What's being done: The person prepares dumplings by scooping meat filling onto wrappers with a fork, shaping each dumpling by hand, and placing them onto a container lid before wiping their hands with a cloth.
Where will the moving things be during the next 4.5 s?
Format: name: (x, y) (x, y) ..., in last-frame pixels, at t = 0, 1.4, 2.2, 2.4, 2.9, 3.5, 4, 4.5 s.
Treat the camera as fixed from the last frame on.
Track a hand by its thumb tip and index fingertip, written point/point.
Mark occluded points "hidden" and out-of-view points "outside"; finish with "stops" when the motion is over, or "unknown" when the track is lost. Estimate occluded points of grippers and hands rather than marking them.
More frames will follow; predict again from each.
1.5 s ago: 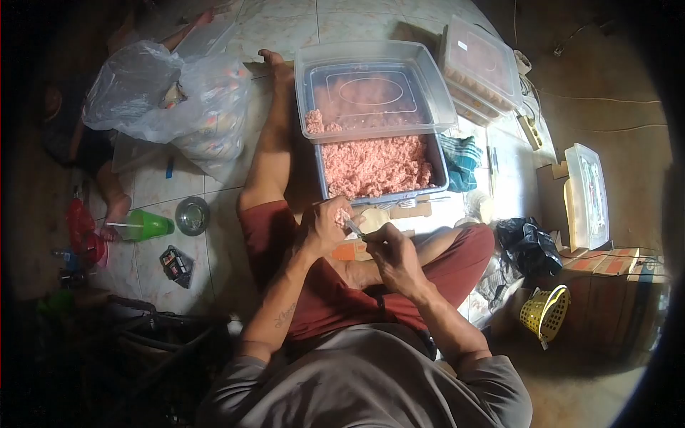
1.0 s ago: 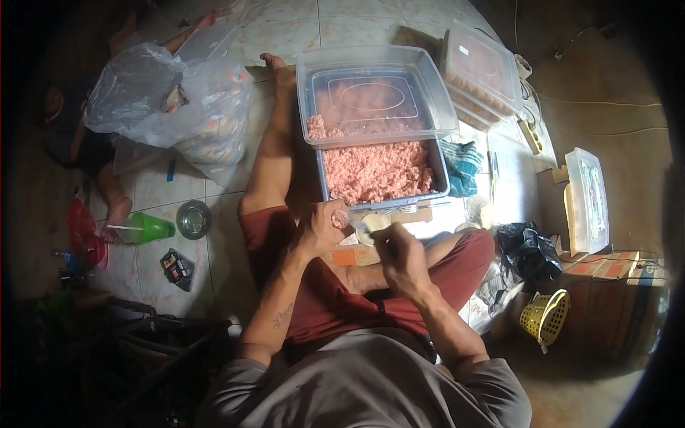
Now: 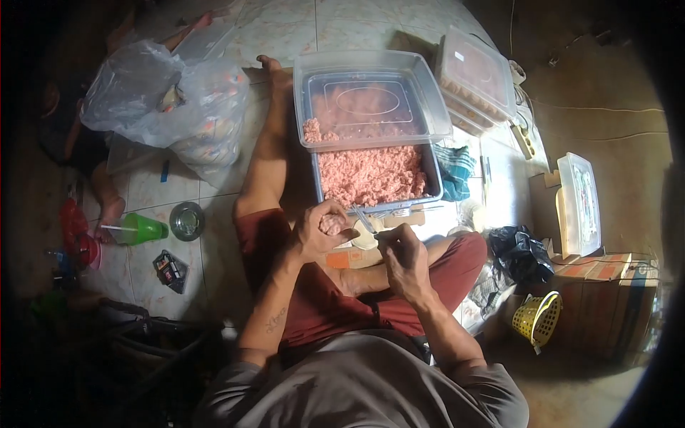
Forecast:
metal fork with dark handle: (369, 226) (416, 178) (416, 178) (410, 178) (409, 171) (435, 178) (434, 173) (398, 188)
meat dumpling in round wrapper: (331, 225) (336, 177) (326, 124) stops
left hand: (354, 230)/(344, 217) (334, 187)/(326, 166) (312, 200)/(315, 202) (370, 246)/(370, 238) (369, 242)/(367, 237) (359, 232)/(354, 228) (359, 242)/(356, 233) (356, 245)/(357, 236)
right hand: (383, 243)/(386, 241) (347, 179)/(345, 168) (374, 103)/(378, 112) (407, 163)/(414, 168) (425, 169)/(424, 159) (447, 178)/(443, 174) (440, 179)/(438, 177) (418, 190)/(416, 189)

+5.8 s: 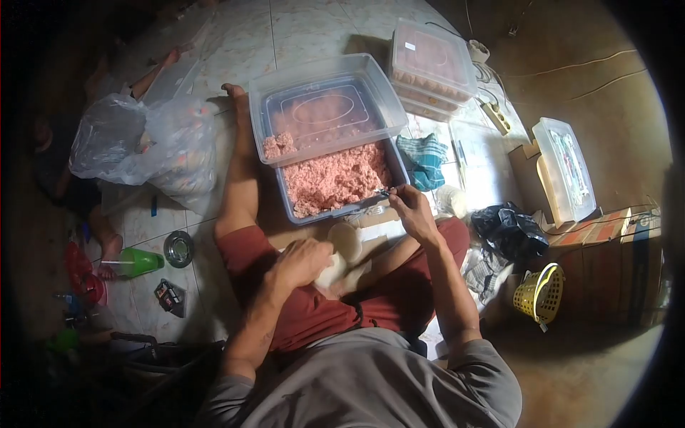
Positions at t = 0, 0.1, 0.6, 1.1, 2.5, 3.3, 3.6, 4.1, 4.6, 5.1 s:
metal fork with dark handle: (383, 194) (376, 197) (367, 194) (324, 223) (305, 217) (314, 212) (315, 213) (321, 227) (324, 211) (295, 207)
round dumpling wrapper: (330, 267) (343, 259) (328, 191) (282, 214) (308, 222) (304, 225) (290, 221) (303, 225) (304, 229) (305, 237)
left hand: (332, 260)/(327, 257) (342, 255)/(338, 249) (290, 182)/(327, 176) (248, 203)/(286, 186) (266, 198)/(317, 195) (259, 197)/(317, 197) (248, 213)/(295, 193) (263, 205)/(308, 203) (266, 201)/(323, 212) (314, 261)/(319, 229)
right hand: (391, 197)/(392, 198) (391, 198)/(392, 199) (384, 202)/(383, 197) (351, 241)/(338, 226) (334, 217)/(322, 210) (343, 216)/(335, 212) (344, 223)/(332, 215) (340, 239)/(324, 228) (346, 222)/(337, 217) (304, 223)/(305, 215)

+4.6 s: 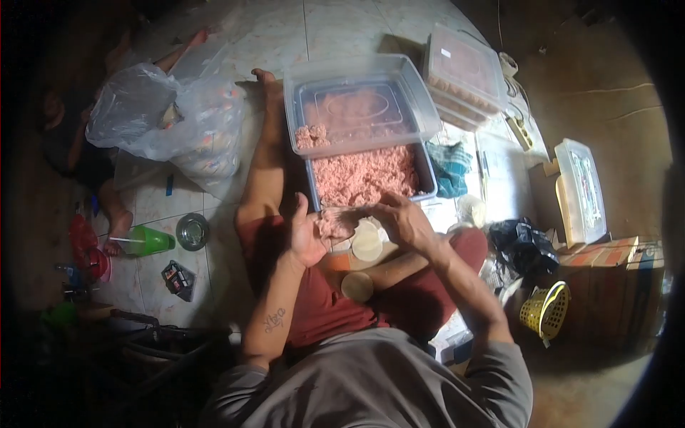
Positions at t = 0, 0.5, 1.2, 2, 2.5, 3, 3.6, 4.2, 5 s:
metal fork with dark handle: (359, 209) (333, 202) (367, 222) (344, 220) (347, 225) (348, 231) (359, 227) (344, 232) (346, 228)
round dumpling wrapper: (334, 225) (335, 233) (319, 208) (321, 218) (324, 218) (320, 217) (322, 230) (331, 224) (334, 224)
left hand: (298, 192)/(354, 209) (341, 258)/(347, 226) (338, 210)/(329, 201) (348, 223)/(337, 213) (358, 225)/(338, 213) (352, 232)/(331, 211) (344, 237)/(336, 226) (352, 226)/(341, 217) (351, 225)/(339, 213)
right hand: (377, 222)/(368, 215) (340, 218)/(339, 211) (375, 234)/(365, 230) (352, 238)/(346, 237) (350, 244)/(343, 235) (366, 246)/(364, 236) (377, 239)/(375, 236) (366, 241)/(365, 239) (366, 240)/(366, 239)

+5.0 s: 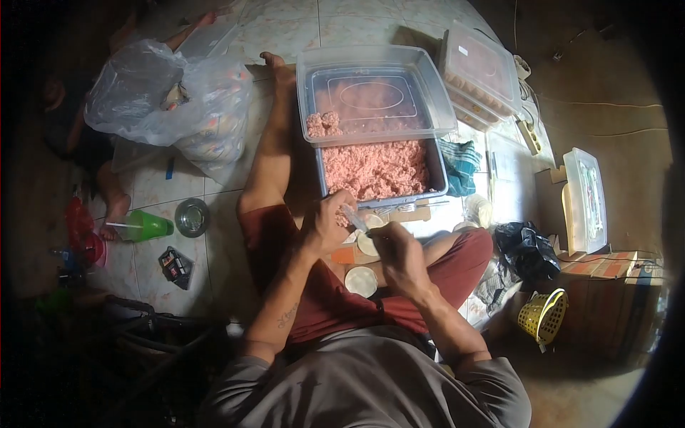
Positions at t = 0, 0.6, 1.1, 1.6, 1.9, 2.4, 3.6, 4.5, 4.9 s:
metal fork with dark handle: (358, 223) (367, 222) (395, 228) (431, 212) (440, 218) (445, 200) (364, 183) (389, 184) (359, 212)
round dumpling wrapper: (342, 217) (346, 212) (343, 218) (324, 94) (316, 106) hidden (314, 111) stops
round dumpling wrapper: (361, 282) (361, 282) (361, 282) (361, 282) (361, 282) (361, 282) (361, 232) (360, 198) (331, 207)
left hand: (361, 220)/(350, 206) (368, 215)/(356, 208) (367, 224)/(355, 209) (332, 104)/(331, 86) (327, 100)/(320, 96) (354, 123)/(344, 121) (371, 239)/(362, 223) (310, 173)/(363, 176) (288, 190)/(333, 176)
right hand: (378, 237)/(378, 236) (382, 236)/(382, 239) (397, 231)/(396, 234) (435, 222)/(434, 228) (443, 226)/(442, 228) (451, 221)/(451, 216) (381, 176)/(377, 180) (402, 195)/(398, 187) (386, 228)/(377, 217)

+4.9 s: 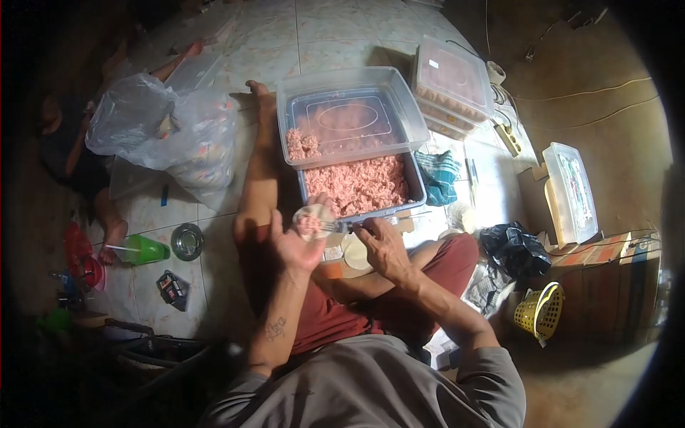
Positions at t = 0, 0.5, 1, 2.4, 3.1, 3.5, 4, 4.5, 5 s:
metal fork with dark handle: (339, 226) (372, 208) (354, 225) (356, 227) (346, 240) (407, 205) (373, 237) (364, 241) (365, 244)
round dumpling wrapper: (312, 223) (306, 245) (321, 221) (328, 235) (323, 225) (298, 217) (323, 219) (315, 220) (302, 220)
left hand: (273, 209)/(313, 194) (281, 225)/(313, 223) (285, 197)/(332, 196) (305, 209)/(336, 211) (340, 227)/(336, 223) (326, 216)/(308, 218) (344, 222)/(334, 209) (339, 231)/(327, 204) (333, 236)/(316, 213)
right hand: (366, 239)/(356, 229) (389, 202)/(381, 200) (378, 232)/(366, 227) (366, 232)/(365, 229) (351, 245)/(342, 242) (415, 218)/(414, 205) (380, 251)/(375, 249) (372, 255)/(363, 255) (370, 259)/(361, 254)

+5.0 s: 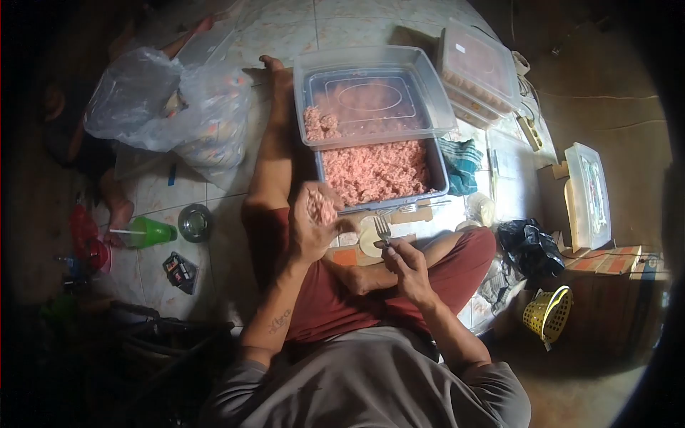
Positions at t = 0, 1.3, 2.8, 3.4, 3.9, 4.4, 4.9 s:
metal fork with dark handle: (384, 233) (362, 227) (394, 232) (396, 201) (396, 178) (396, 178) (396, 172)
round dumpling wrapper: (321, 209) (346, 221) (349, 219) (340, 185) (322, 109) stops
left hand: (354, 227)/(336, 201) (367, 227)/(353, 213) (370, 233)/(359, 218) (348, 204)/(342, 170) (369, 237)/(366, 219) (376, 250)/(369, 240) (372, 245)/(374, 234)
right hand: (389, 251)/(380, 245) (383, 244)/(380, 241) (405, 241)/(403, 238) (346, 197)/(346, 172) (325, 114)/(322, 111) (403, 138)/(405, 141) (412, 174)/(413, 176)

